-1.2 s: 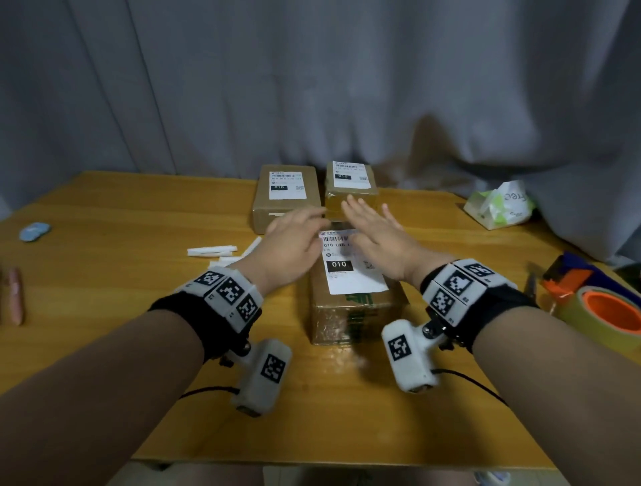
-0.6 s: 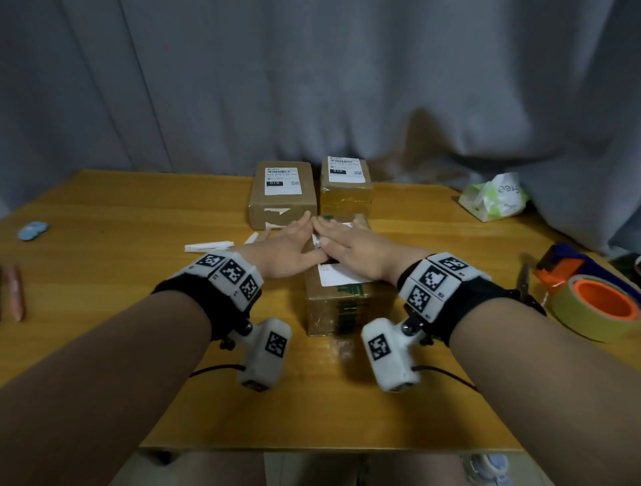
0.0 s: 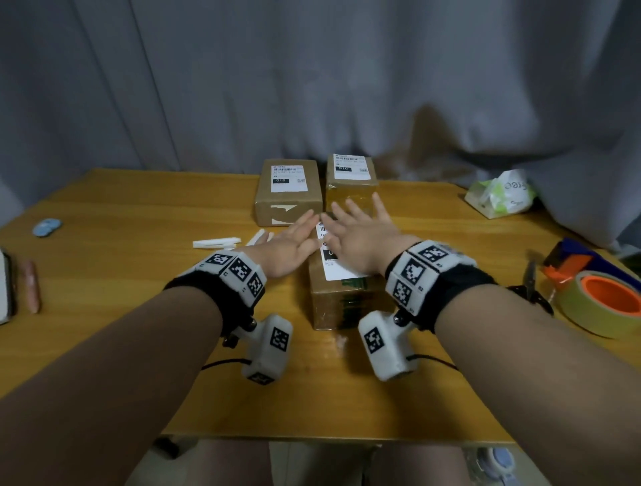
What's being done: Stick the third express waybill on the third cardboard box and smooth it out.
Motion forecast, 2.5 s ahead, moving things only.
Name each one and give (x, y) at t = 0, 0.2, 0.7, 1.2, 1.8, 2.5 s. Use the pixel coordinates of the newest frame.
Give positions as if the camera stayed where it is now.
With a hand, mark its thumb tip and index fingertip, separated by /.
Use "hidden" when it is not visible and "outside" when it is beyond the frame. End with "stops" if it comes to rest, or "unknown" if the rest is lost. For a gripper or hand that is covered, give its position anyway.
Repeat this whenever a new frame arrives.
taped cardboard box with white waybill and green print: (349, 274) (349, 274) (349, 274) (349, 274) (349, 274) (378, 262)
left hand: (321, 239)/(321, 216) (322, 239)/(323, 216) (319, 236)/(322, 216) (364, 275)/(343, 221) (341, 279)/(319, 222) (334, 240)/(332, 230)
right hand: (326, 232)/(324, 211) (325, 240)/(324, 218) (364, 243)/(362, 227) (361, 236)/(348, 215) (327, 247)/(324, 225) (365, 294)/(360, 230)

